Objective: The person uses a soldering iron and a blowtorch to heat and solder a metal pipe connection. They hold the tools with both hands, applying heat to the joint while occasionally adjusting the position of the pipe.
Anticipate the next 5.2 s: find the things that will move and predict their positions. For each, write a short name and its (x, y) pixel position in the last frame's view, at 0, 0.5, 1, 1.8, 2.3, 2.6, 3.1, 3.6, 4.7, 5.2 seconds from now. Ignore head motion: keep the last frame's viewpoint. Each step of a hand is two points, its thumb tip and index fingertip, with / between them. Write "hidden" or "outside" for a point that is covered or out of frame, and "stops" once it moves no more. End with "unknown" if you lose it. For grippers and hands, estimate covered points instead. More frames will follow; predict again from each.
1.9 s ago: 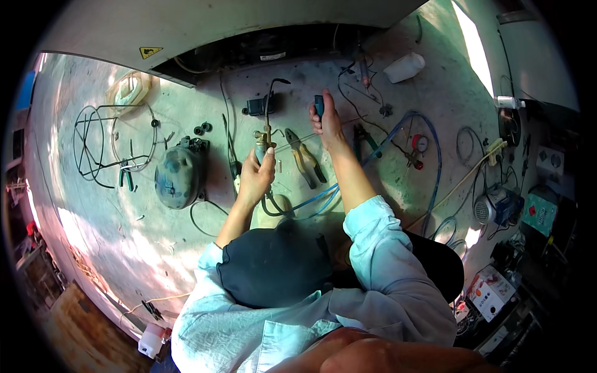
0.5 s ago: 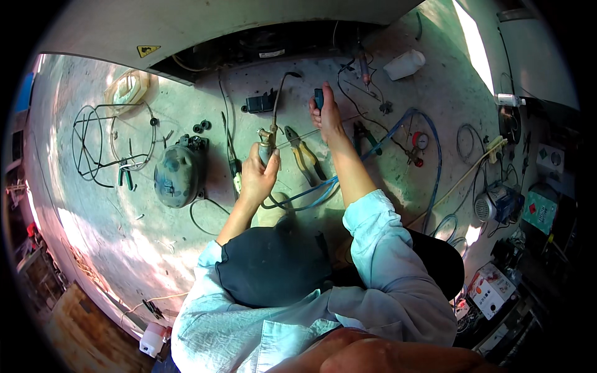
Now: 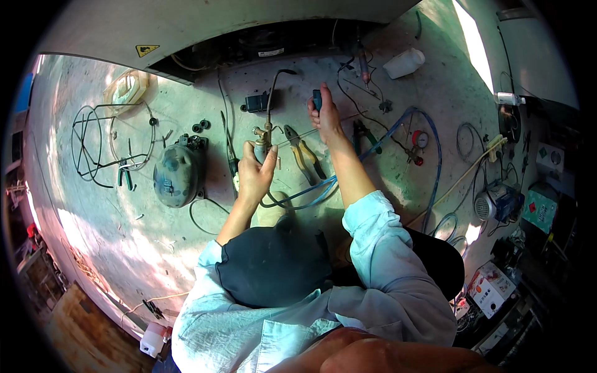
brass gas blowtorch with grey handle: (266, 136) (266, 136) (266, 136) (264, 132) (261, 133) (260, 132) (259, 133) (259, 133) (292, 141) (295, 148)
teal lighter: (317, 99) (317, 99) (315, 94) (285, 128) hidden hidden hidden hidden (330, 145) (330, 145)
left hand: (275, 149)/(263, 154) (274, 147)/(263, 154) (275, 148)/(266, 153) (273, 145)/(263, 151) (268, 148)/(266, 149) (269, 147)/(264, 149) (269, 147)/(261, 151) (268, 146)/(260, 151) (266, 141)/(274, 135) (280, 141)/(282, 140)
right hand: (324, 86)/(314, 109) (324, 86)/(313, 110) (322, 82)/(312, 105) (303, 116)/(282, 139) (282, 131)/(275, 146) (278, 136)/(271, 151) (279, 134)/(272, 151) (286, 135)/(288, 133) (289, 171)/(295, 165) (293, 175)/(299, 164)

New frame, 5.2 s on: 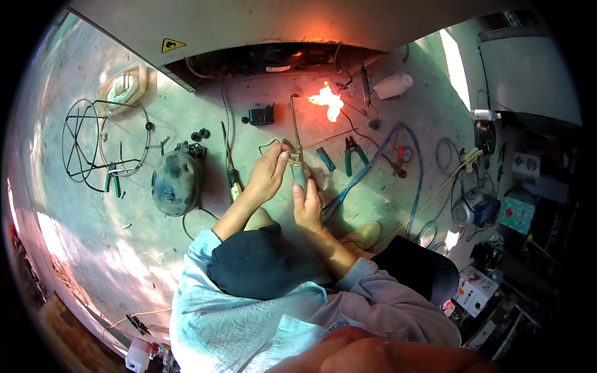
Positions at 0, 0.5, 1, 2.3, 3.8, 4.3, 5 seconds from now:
left hand: (287, 153)/(287, 152) (284, 151)/(284, 152) (283, 149)/(284, 155) (288, 156)/(286, 152) (293, 167)/(303, 161) stops

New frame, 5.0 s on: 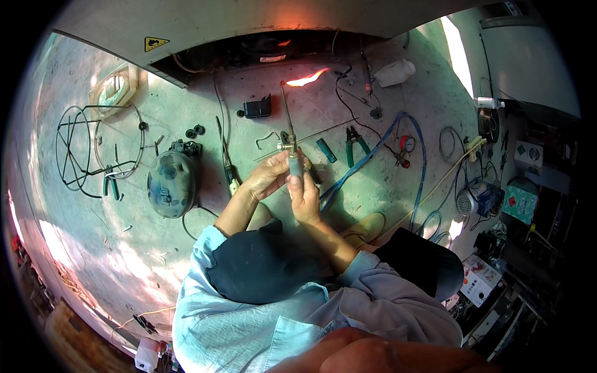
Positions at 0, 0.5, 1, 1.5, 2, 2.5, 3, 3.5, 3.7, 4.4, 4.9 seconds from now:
brass gas blowtorch with grey handle: (293, 151) (290, 151) (291, 152) (292, 151) (292, 151) (292, 150) (292, 150) (293, 146) (295, 140) (291, 102) (289, 99)
left hand: (290, 160)/(301, 155) (290, 161)/(299, 160) (290, 158)/(300, 159) (290, 158)/(299, 158) (289, 158)/(300, 159) (289, 157)/(301, 160) (291, 157)/(302, 162) (283, 155)/(309, 161) (293, 157)/(307, 157) (292, 119)/(292, 125) (301, 121)/(284, 122)
right hand: (292, 179)/(294, 166) (292, 178)/(289, 180) (292, 178)/(291, 171) (291, 178)/(293, 164) (291, 178)/(293, 164) (291, 178)/(292, 165) (291, 178)/(292, 165) (295, 171)/(292, 167) (298, 166)/(300, 152) (333, 170)/(334, 163) (315, 179)/(313, 172)

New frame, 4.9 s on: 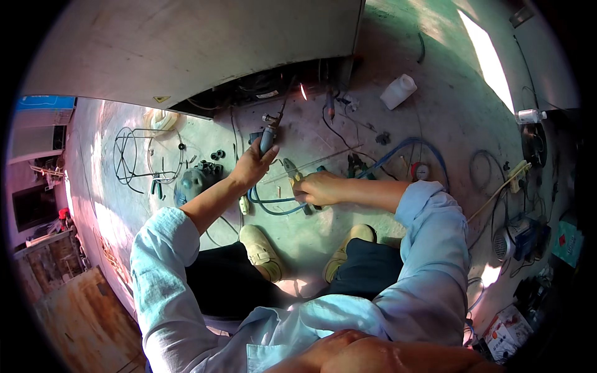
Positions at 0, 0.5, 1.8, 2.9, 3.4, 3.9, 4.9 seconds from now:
brass gas blowtorch with grey handle: (271, 130) (274, 124) (284, 128) stops
left hand: (277, 148)/(270, 149) (280, 140)/(275, 145) (291, 149)/(284, 138) (291, 148)/(286, 142) (291, 146)/(286, 139) (291, 146)/(287, 140) (288, 143)/(284, 146)
right hand: (300, 202)/(302, 196) (300, 194)/(300, 189) (289, 133)/(279, 133) (290, 135)/(282, 136) (290, 132)/(281, 134) (290, 132)/(281, 133) (293, 146)/(287, 148)

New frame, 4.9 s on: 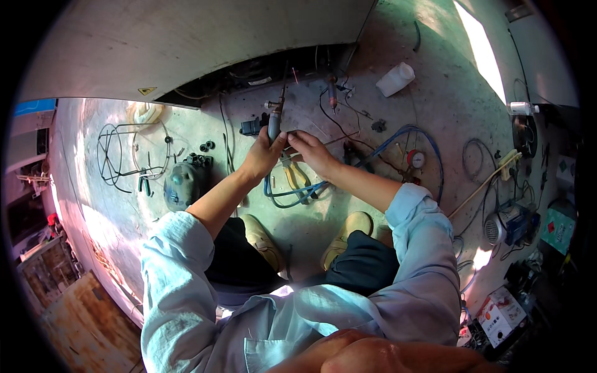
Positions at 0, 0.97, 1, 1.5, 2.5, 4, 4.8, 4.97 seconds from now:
left hand: (285, 133)/(279, 136) (283, 131)/(279, 130) (283, 132)/(278, 130) (284, 125)/(278, 126) (266, 106)/(276, 107) (268, 104)/(274, 108) (289, 132)/(287, 139) (286, 131)/(284, 135)
right hand: (290, 136)/(282, 139) (276, 156)/(275, 138) (276, 156)/(274, 138) (275, 156)/(277, 148) (274, 158)/(278, 152) (276, 158)/(280, 152) (278, 156)/(279, 148) (276, 157)/(278, 146)

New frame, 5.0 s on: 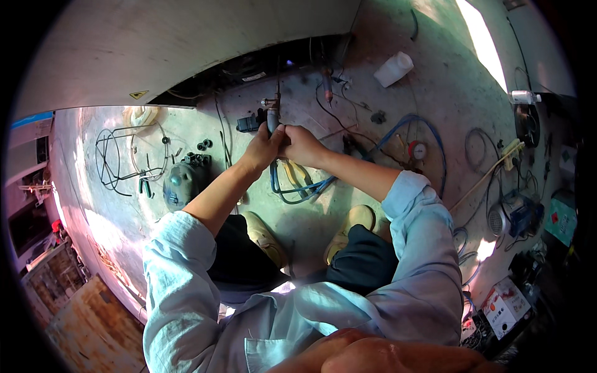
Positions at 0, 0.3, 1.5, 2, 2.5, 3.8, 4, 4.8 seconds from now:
brass gas blowtorch with grey handle: (273, 111) (272, 112) (269, 109) (262, 116) (264, 116) (267, 108) stops
yellow-handled pliers: (295, 173) (295, 173) (289, 165) (290, 173) (304, 138) (321, 147) stops
left hand: (281, 127)/(279, 131) (279, 127)/(276, 130) (276, 126)/(270, 129) (271, 130)/(266, 134) (273, 132)/(266, 134) (275, 123)/(269, 127) stops
right hand: (272, 153)/(274, 142) (270, 154)/(273, 143) (289, 185)/(302, 163) (286, 192)/(282, 187) (295, 153)/(300, 139) (315, 164)/(316, 158) (315, 165)/(316, 159) (315, 166)/(317, 166)

